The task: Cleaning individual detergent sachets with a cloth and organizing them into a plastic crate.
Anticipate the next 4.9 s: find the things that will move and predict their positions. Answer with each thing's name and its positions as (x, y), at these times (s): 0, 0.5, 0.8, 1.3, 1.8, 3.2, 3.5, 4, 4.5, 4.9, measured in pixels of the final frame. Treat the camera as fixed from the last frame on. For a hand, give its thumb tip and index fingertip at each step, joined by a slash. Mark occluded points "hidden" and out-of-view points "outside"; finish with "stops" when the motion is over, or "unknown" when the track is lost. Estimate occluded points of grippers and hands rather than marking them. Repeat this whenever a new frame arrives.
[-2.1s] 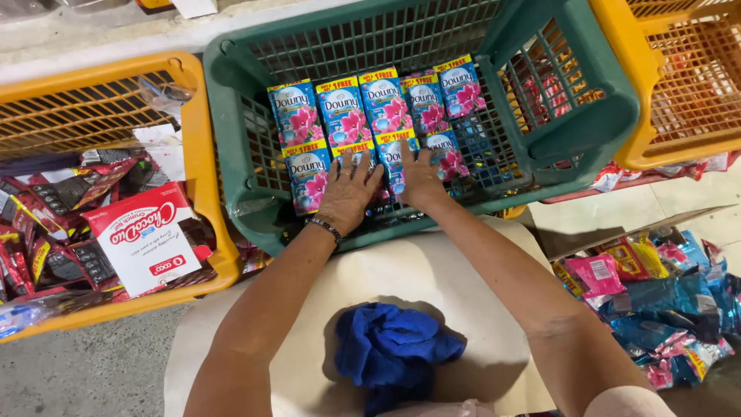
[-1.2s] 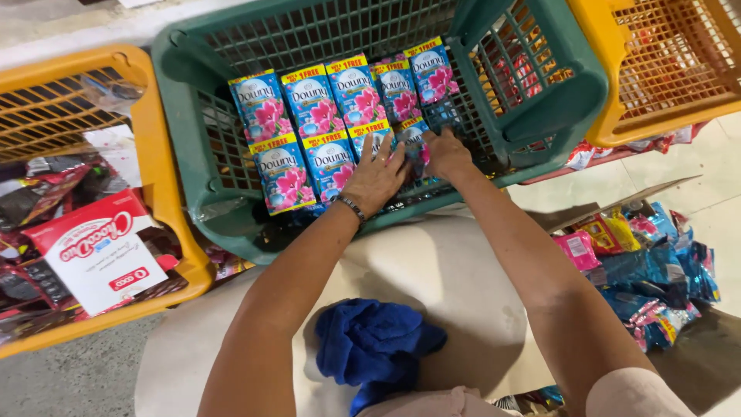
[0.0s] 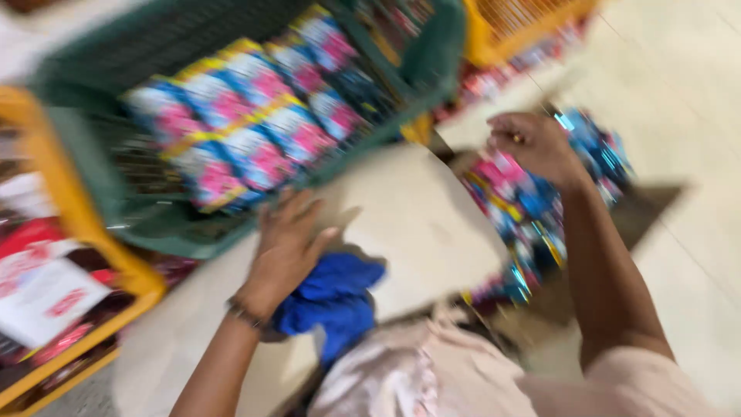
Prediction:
blue cloth: (332, 295) (332, 295) (332, 295) (332, 295) (332, 295) (342, 248) (282, 197) (279, 263) (280, 192) (309, 248)
blue Downy sachet pack: hidden (497, 193) (490, 191) (566, 146) (349, 203) (226, 242) (281, 257) (262, 221) (276, 217) (284, 210)
left hand: (332, 234)/(322, 206) (349, 255)/(339, 224) (349, 252)/(339, 226) (351, 252)/(342, 221) (323, 206)/(339, 205) (155, 258)/(225, 210) (239, 227)/(276, 216) (218, 238)/(263, 206) (274, 220)/(294, 199) (242, 225)/(269, 218)
right hand: (493, 143)/(494, 127) (512, 241)/(512, 231) (487, 194)/(496, 197) (574, 146)/(576, 139) (368, 183)/(363, 188) (333, 247)/(317, 229) (268, 233)/(243, 212) (285, 322)/(263, 309) (280, 207)/(260, 186) (304, 271)/(277, 262)

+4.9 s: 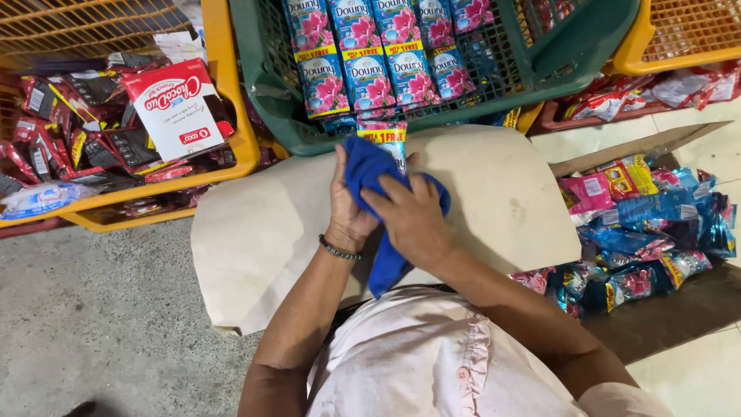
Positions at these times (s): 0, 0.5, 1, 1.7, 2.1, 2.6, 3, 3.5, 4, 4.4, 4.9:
blue cloth: (382, 197) (408, 256) (413, 177) (414, 260) stops
blue Downy sachet pack: (384, 148) (367, 156) (367, 153) (383, 158) (397, 149) (461, 60) (446, 90) (444, 87) stops
left hand: (340, 148)/(365, 152) (351, 146)/(359, 137) (349, 148)/(369, 140) (380, 163)/(374, 156) (412, 179)/(396, 155) (385, 165)/(387, 156) (383, 169)/(386, 162) stops
right hand: (379, 209)/(360, 191) (416, 272)/(395, 263) (398, 206)/(379, 187) (398, 192)/(403, 180) (411, 162)/(411, 151) (470, 59)/(476, 49) (456, 93)/(462, 86) (447, 93)/(464, 87) (449, 92)/(464, 97) (452, 91)/(466, 98) (454, 90)/(465, 91)

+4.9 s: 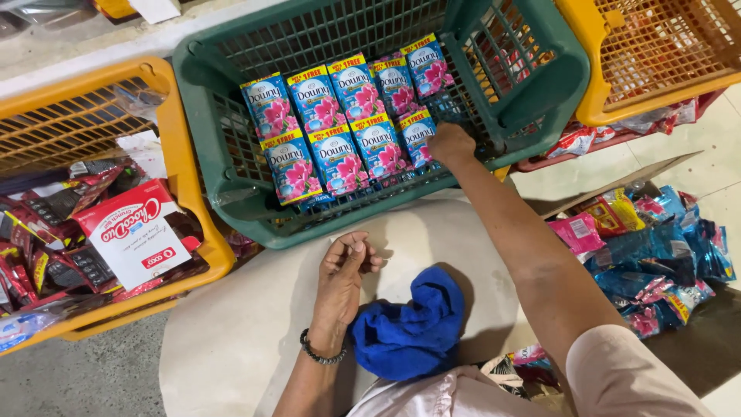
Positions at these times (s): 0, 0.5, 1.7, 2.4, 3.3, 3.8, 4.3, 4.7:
right hand: (430, 137)/(442, 135) (407, 109)/(418, 101) (398, 109)/(391, 82) (436, 97)/(435, 76) (423, 108)/(430, 107) (428, 105)/(447, 94) (404, 108)/(395, 89) (400, 104)/(414, 95)

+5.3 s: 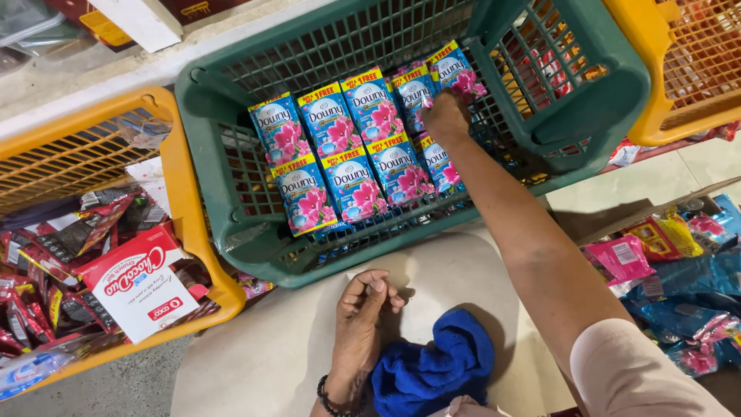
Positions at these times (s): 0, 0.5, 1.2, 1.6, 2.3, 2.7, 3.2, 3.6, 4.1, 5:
left hand: (381, 282)/(388, 275) (381, 283)/(388, 274) (380, 283)/(389, 275) (378, 283)/(384, 275) (379, 280)/(387, 272) (378, 281)/(385, 273) (377, 281)/(384, 273) (380, 283)/(386, 273) (382, 287)/(387, 275) (448, 290)/(450, 269)
right hand: (422, 113)/(438, 113) (426, 110)/(441, 113) (428, 113)/(441, 111) (424, 103)/(438, 100) (400, 93)/(423, 78) (405, 89)/(424, 62) (444, 89)/(453, 68) (444, 98)/(442, 76) (438, 146)/(456, 135) (436, 158)/(449, 139)

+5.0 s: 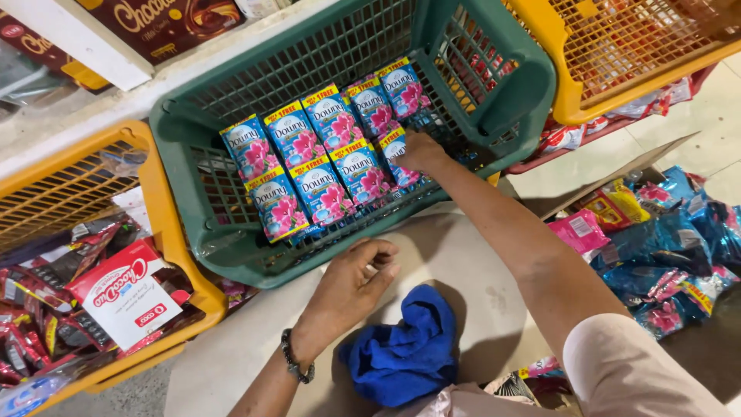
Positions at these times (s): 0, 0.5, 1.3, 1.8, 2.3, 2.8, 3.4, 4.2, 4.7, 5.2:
blue Downy sachet pack: (399, 158) (403, 164) (395, 142) stops
blue Downy sachet pack: hidden hidden hidden hidden hidden hidden hidden hidden (628, 239) (379, 288)
left hand: (392, 271)/(395, 253) (397, 237)/(401, 221) (475, 307)/(475, 268) (472, 300)/(469, 268) (468, 296)/(465, 268) (471, 296)/(469, 267) (465, 294)/(465, 268) (462, 294)/(461, 266) (440, 286)/(445, 261) (337, 307)/(367, 266)
right hand: (398, 162)/(409, 144) (422, 183)/(399, 159) (593, 251)/(594, 229) (498, 312)/(496, 302) (548, 331)/(539, 326) (570, 268)/(573, 260) (577, 253)/(575, 246) (484, 322)/(482, 313) (666, 234)/(659, 217) (408, 282)/(420, 280)

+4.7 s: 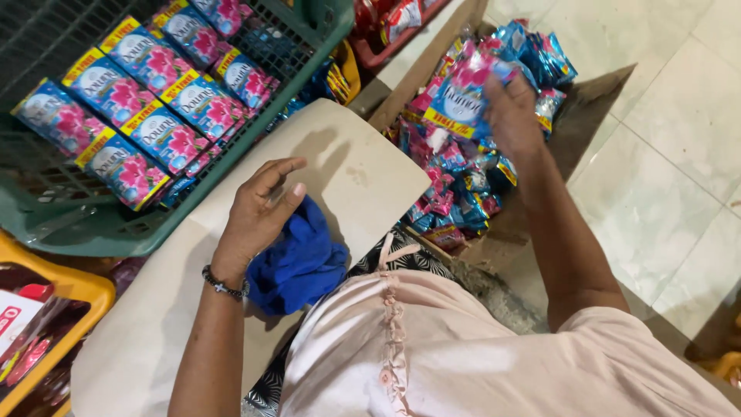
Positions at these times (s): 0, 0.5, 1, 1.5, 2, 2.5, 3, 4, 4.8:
blue cloth: (296, 264) (296, 264) (290, 262) (200, 243) (220, 187) (202, 269) (192, 213) (239, 219) (319, 211)
blue Downy sachet pack: (465, 97) (248, 215) (181, 267) (217, 268) (222, 249) (217, 216) (214, 248) (194, 240) (221, 225)
left hand: (303, 191)/(305, 167) (216, 250)/(241, 203) (125, 302)/(153, 245) (158, 266)/(187, 226) (164, 263)/(204, 219) (160, 279)/(197, 236) (175, 255)/(199, 222) (156, 257)/(188, 226) (210, 217)/(214, 211)
right hand: (489, 81)/(482, 67) (265, 195)/(275, 188) (320, 283)/(282, 281) (237, 247)/(220, 221) (222, 192)/(208, 161) (226, 325)/(200, 298) (201, 225)/(174, 204) (244, 244)/(232, 240) (267, 216)/(232, 166)

